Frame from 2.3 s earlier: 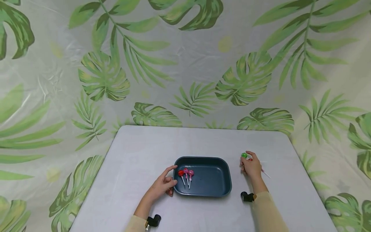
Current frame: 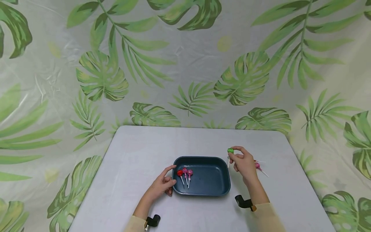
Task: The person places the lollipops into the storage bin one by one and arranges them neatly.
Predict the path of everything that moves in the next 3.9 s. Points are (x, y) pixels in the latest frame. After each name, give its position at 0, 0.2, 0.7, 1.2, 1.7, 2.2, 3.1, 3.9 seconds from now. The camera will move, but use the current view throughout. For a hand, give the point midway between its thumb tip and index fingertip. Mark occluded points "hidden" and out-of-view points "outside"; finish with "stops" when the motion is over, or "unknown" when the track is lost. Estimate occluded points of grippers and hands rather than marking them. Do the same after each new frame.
green lollipop: (230, 153) (223, 156) (208, 163) (199, 168) (197, 171) (196, 174) stops
right hand: (231, 151) (224, 153) (210, 160) (200, 165) (198, 168) (197, 170) (197, 171) (204, 161)

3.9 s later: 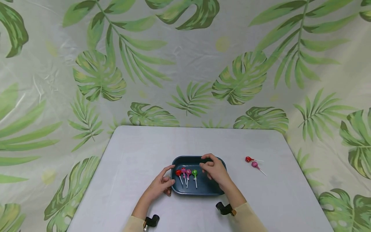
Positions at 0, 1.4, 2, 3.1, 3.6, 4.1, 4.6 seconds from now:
pink lollipop: (256, 166) (256, 166) (256, 166) (255, 165) (254, 166) (250, 163) (241, 161)
right hand: (203, 161) (248, 154) (258, 159) (256, 163) (256, 165) (251, 161) (241, 157)

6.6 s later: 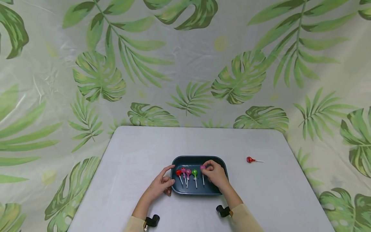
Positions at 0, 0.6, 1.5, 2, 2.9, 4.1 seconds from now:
right hand: (204, 167) (201, 170) (202, 170) (205, 162) (241, 144) (256, 151)

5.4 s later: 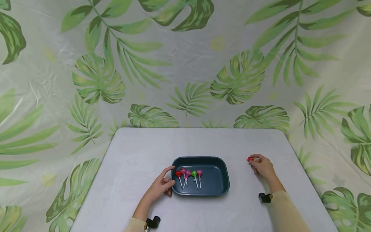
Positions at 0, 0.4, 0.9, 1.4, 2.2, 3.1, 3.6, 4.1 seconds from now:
red lollipop: (250, 161) (249, 161) (242, 156) (231, 155) (208, 165) (205, 173) stops
right hand: (251, 159) (249, 158) (244, 153) (232, 151) (210, 162) (206, 171) stops

